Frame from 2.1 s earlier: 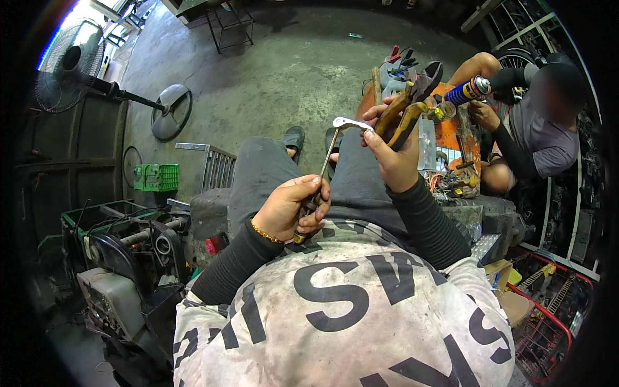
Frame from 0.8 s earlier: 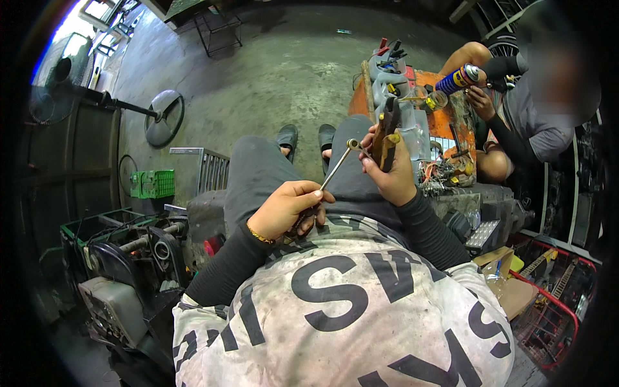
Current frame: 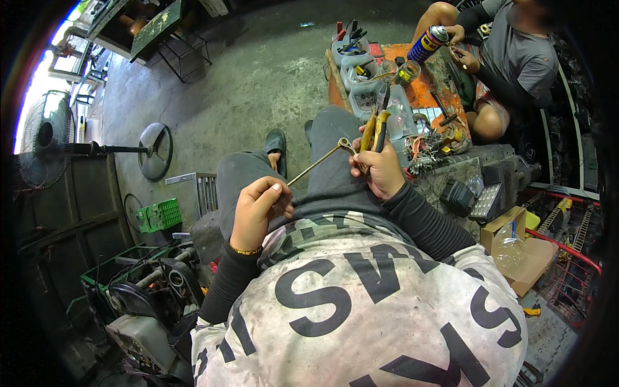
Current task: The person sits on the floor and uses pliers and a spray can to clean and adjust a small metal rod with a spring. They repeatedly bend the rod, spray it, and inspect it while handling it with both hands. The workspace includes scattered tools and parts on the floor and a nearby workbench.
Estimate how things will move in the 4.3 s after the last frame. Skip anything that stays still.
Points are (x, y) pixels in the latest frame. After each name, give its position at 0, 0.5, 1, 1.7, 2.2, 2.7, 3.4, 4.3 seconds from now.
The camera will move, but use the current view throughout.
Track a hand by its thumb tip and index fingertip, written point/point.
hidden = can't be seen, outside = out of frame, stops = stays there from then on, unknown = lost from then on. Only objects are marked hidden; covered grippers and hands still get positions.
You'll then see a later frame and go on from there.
yellow-and-grey-handled cutting pliers: (378, 121) (381, 118) (374, 128) (359, 136) (339, 119) (321, 93) outside outside
metal rod with spring and gold lever: (315, 164) (297, 162) (300, 156) (278, 158) (290, 147) (277, 62) outside outside
left hand: (275, 184)/(286, 191) (270, 176)/(278, 190) (249, 151)/(280, 172) (234, 164)/(269, 185) (268, 154)/(275, 171) (262, 58)/(273, 65) outside outside
right hand: (355, 155)/(361, 129) (372, 146)/(378, 123) (372, 161)/(376, 135) (358, 168)/(362, 140) (339, 144)/(336, 128) (317, 113)/(320, 104) outside outside

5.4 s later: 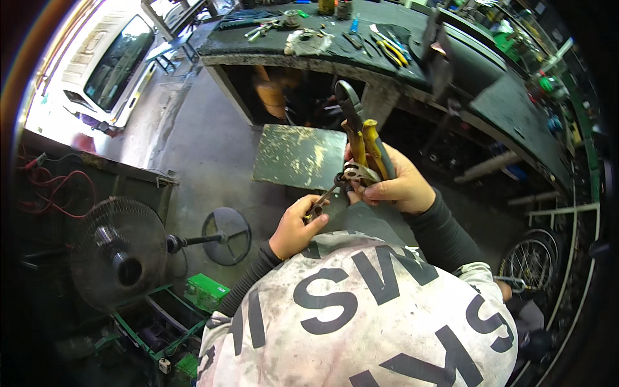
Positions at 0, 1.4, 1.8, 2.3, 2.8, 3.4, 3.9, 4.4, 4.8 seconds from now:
yellow-and-grey-handled cutting pliers: (362, 134) (417, 342) (459, 291) (517, 164) (527, 95) (533, 138) (554, 75) (577, 102) (526, 92)
metal rod with spring and gold lever: (327, 195) (382, 370) (434, 312) (515, 151) (516, 37) (518, 35) (514, 34) stops
left hand: (326, 220)/(325, 204) outside (437, 319)/(430, 321) (534, 98)/(529, 123) outside/(514, 6) (523, 8)/(521, 26) (526, 15)/(518, 24) (528, 18)/(520, 25) (530, 19)/(521, 26)
right hand: (370, 197)/(348, 153) (401, 366)/(403, 347) (442, 319)/(442, 297) (510, 189)/(502, 168) (517, 98)/(512, 90) (524, 134)/(523, 137) (552, 94)/(563, 81) (549, 85)/(559, 84) (532, 102)/(545, 96)

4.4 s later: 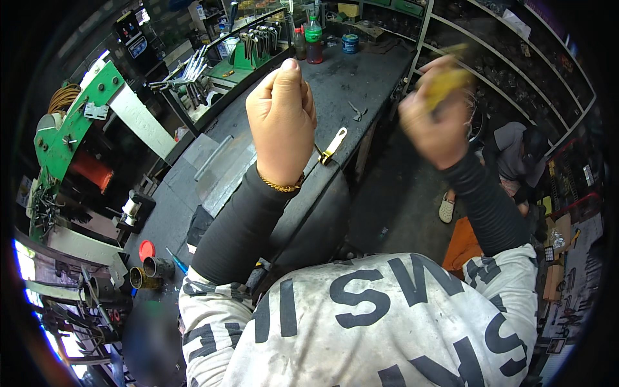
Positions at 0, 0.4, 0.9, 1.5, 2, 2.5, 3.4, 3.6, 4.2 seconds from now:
yellow-and-grey-handled cutting pliers: (448, 82) (366, 138) (439, 55) (405, 60) (346, 113) (353, 129) (363, 114) (388, 103) (393, 97)
left hand: (286, 60)/(294, 101) (288, 57)/(294, 98) (284, 65)/(289, 105) (288, 66)/(292, 103) (291, 65)/(296, 102) (295, 63)/(296, 103) (300, 66)/(299, 105) (303, 66)/(301, 105) (220, 106)/(244, 147)
right hand: (394, 110)/(402, 85) (382, 139)/(384, 108) (380, 104)/(390, 79) (366, 109)/(386, 84) (369, 144)/(377, 117) (384, 151)/(388, 126) (395, 134)/(391, 105) (390, 131)/(398, 100) (388, 129)/(398, 98)

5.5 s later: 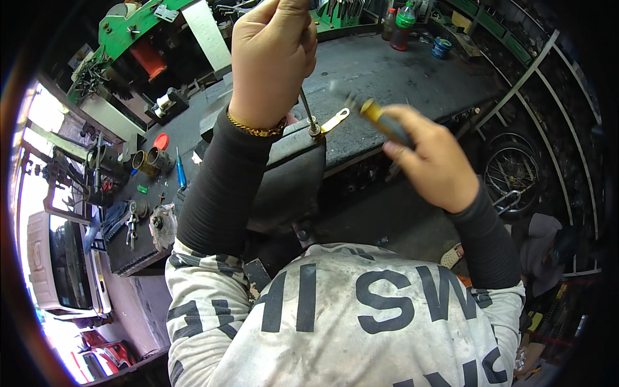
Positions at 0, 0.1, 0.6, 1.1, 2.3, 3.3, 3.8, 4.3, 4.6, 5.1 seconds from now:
yellow-and-grey-handled cutting pliers: (372, 110) (407, 64) (406, 61) (358, 93) (347, 104) (380, 51) (356, 109) (371, 118) (375, 123) (387, 118)
metal rod with spring and gold lever: (305, 103) (303, 96) (298, 89) (298, 100) (302, 98) (307, 93) (298, 95) (302, 92) stops
left hand: outside/(295, 31) outside/(298, 29) outside/(279, 28) outside/(290, 29) outside/(281, 32) outside/(283, 34) outside/(273, 32) outside/(280, 30) outside/(282, 30) outside/(282, 35)
right hand: (392, 140)/(389, 109) (407, 115)/(408, 78) (393, 111)/(394, 76) (381, 121)/(379, 107) (376, 110)/(377, 103) (375, 99)/(382, 95) (379, 125)/(388, 119) (390, 115)/(392, 109) (396, 128)/(396, 120) (389, 142)/(387, 126)

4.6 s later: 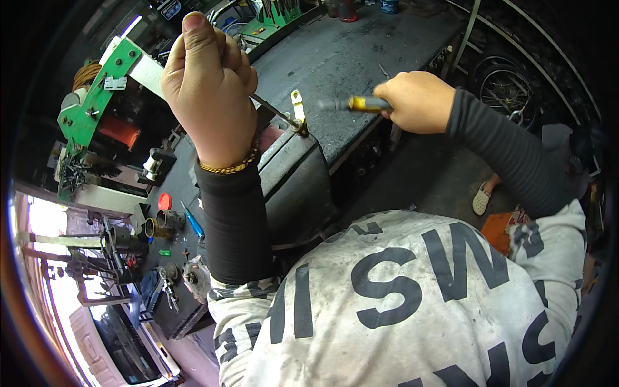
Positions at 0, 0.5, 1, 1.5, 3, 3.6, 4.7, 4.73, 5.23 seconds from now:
yellow-and-grey-handled cutting pliers: (359, 104) (368, 94) (346, 117) (354, 138) (418, 142) (357, 232) (279, 268) (277, 269) (261, 244)
metal rod with spring and gold lever: (271, 108) (268, 109) (272, 110) (264, 107) (323, 262) (287, 302) (243, 300) (243, 299) (265, 294)
left hand: (191, 17)/(218, 55) (185, 21)/(220, 60) (209, 28)/(248, 66) (201, 33)/(239, 74) (170, 257)/(202, 284) (161, 261)/(188, 289) (186, 262)/(199, 279) (188, 264)/(201, 279) (257, 295)/(262, 292)
right hand: (382, 100)/(378, 92) (381, 118)/(373, 102) (394, 117)/(372, 100) (380, 147)/(371, 133) (447, 188)/(388, 154) (361, 275)/(316, 246) (291, 304)/(262, 281) (287, 301)/(263, 280) (264, 265)/(259, 255)

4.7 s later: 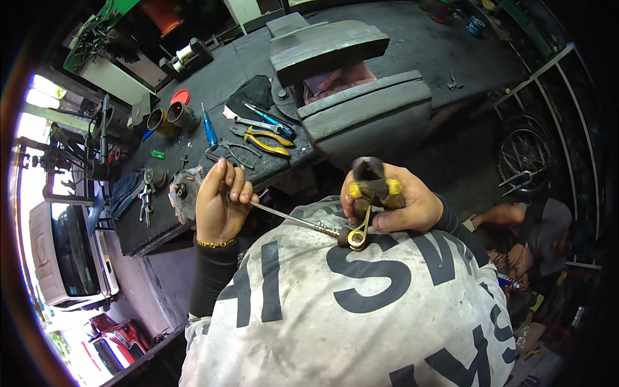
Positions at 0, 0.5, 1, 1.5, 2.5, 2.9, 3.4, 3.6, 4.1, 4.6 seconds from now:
yellow-and-grey-handled cutting pliers: (373, 190) (354, 157) (365, 182) (376, 197) (385, 175) (403, 169) (397, 171) (395, 171) (450, 177) (458, 292)
metal rod with spring and gold lever: (293, 219) (314, 221) (322, 213) (328, 227) (327, 220) (330, 221) (330, 223) (328, 222) (331, 215) (424, 223)
left hand: (217, 156)/(226, 181) (294, 219)/(293, 219) (307, 217)/(295, 217) (311, 238)/(299, 235) (308, 228)/(289, 227) (312, 230)/(293, 228) (313, 232)/(296, 229) (313, 232)/(296, 228) (338, 211)/(324, 207) (420, 231)/(407, 229)
right hand: (373, 231)/(343, 199) (355, 181)/(337, 170) (363, 209)/(348, 182) (378, 225)/(357, 204) (388, 205)/(360, 178) (390, 212)/(369, 171) (381, 214)/(365, 173) (377, 213)/(365, 171) (433, 188)/(447, 170) (450, 289)/(449, 291)

